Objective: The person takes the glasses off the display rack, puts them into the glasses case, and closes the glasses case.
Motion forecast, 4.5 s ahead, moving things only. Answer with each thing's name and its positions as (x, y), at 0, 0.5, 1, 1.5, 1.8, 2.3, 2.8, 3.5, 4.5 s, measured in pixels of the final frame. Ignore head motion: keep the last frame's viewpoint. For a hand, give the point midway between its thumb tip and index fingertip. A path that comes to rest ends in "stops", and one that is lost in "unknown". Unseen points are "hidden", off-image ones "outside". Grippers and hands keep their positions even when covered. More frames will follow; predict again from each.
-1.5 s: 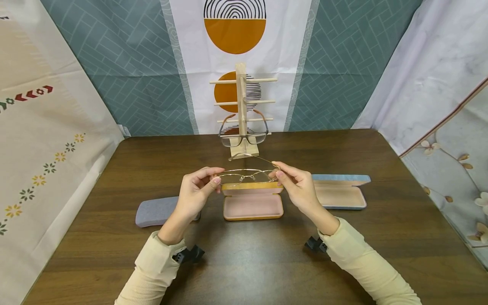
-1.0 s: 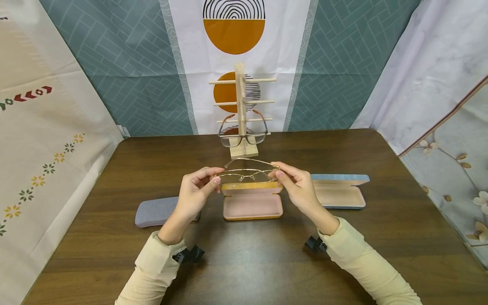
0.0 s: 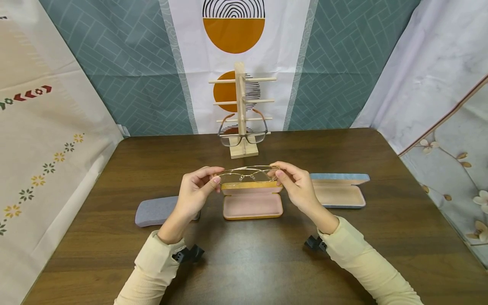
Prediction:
gold wire-frame glasses: (247, 175) (248, 176) (248, 177) (249, 178) (249, 180) (250, 185) (251, 189) (252, 195) (252, 200)
left hand: (220, 175) (221, 175) (220, 177) (220, 181) (221, 182) (223, 186) (223, 190) (227, 196) (226, 201)
right hand: (272, 170) (273, 170) (273, 171) (273, 174) (274, 177) (275, 181) (276, 185) (277, 192) (273, 198)

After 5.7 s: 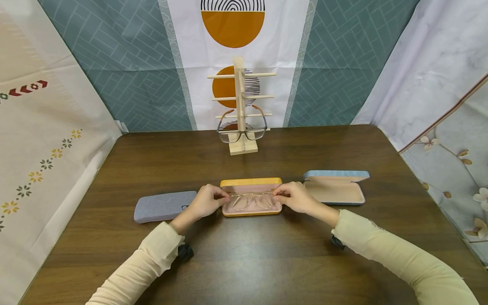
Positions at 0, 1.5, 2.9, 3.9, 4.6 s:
left hand: (227, 200) (225, 200) (216, 183) (225, 183) (225, 186)
right hand: (272, 197) (274, 200) (279, 182) (271, 181) (271, 183)

